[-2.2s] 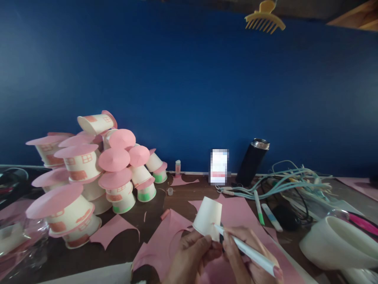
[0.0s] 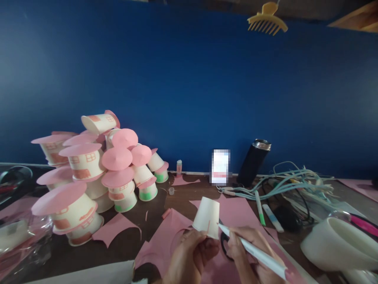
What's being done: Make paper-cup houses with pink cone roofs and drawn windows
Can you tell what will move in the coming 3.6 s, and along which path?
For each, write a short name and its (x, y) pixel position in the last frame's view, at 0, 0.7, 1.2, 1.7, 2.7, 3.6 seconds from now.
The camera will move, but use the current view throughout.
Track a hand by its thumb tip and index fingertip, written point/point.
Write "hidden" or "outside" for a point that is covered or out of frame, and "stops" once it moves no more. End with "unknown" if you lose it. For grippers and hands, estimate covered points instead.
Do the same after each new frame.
white marker with pink end: (255, 252) (250, 249) stops
left hand: (207, 230)/(207, 235) (209, 232)/(213, 235) (207, 233)/(212, 231) (207, 231)/(213, 229) (202, 229)/(206, 228) (199, 227)/(202, 225)

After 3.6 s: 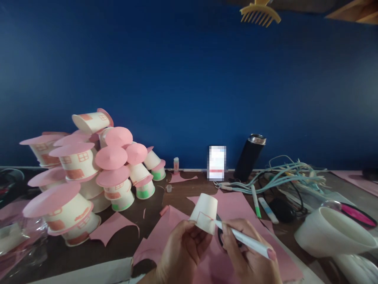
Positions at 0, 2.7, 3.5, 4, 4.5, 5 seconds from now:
white marker with pink end: (244, 238) (243, 217) hidden hidden (240, 238) (237, 237)
right hand: (227, 230)/(222, 232) (234, 206)/(228, 202) unknown

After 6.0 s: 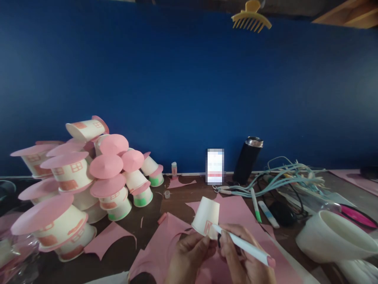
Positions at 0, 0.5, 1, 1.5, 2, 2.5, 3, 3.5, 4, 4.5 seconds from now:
left hand: (211, 237)/(213, 240) (208, 235)/(212, 238) (208, 233)/(211, 237) (207, 232)/(209, 235) (205, 233)/(205, 233) (202, 230)/(203, 234) (203, 230)/(204, 233) (202, 230)/(203, 233) (201, 230)/(203, 234) (203, 232)/(205, 235)

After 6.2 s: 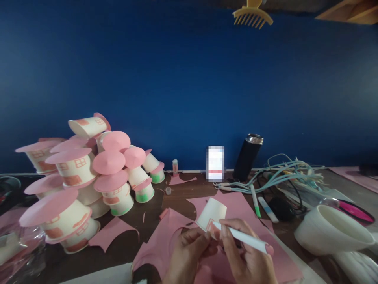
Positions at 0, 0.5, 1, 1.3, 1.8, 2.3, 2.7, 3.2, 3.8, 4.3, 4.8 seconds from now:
left hand: (212, 230)/(215, 238) (212, 231)/(216, 241) (209, 228)/(212, 237) (207, 228)/(210, 234) (208, 229)/(213, 236) (212, 233)/(217, 241) (213, 233)/(218, 242) (214, 233)/(218, 245) (214, 233)/(218, 247) (208, 228)/(215, 234) (207, 228)/(213, 232)

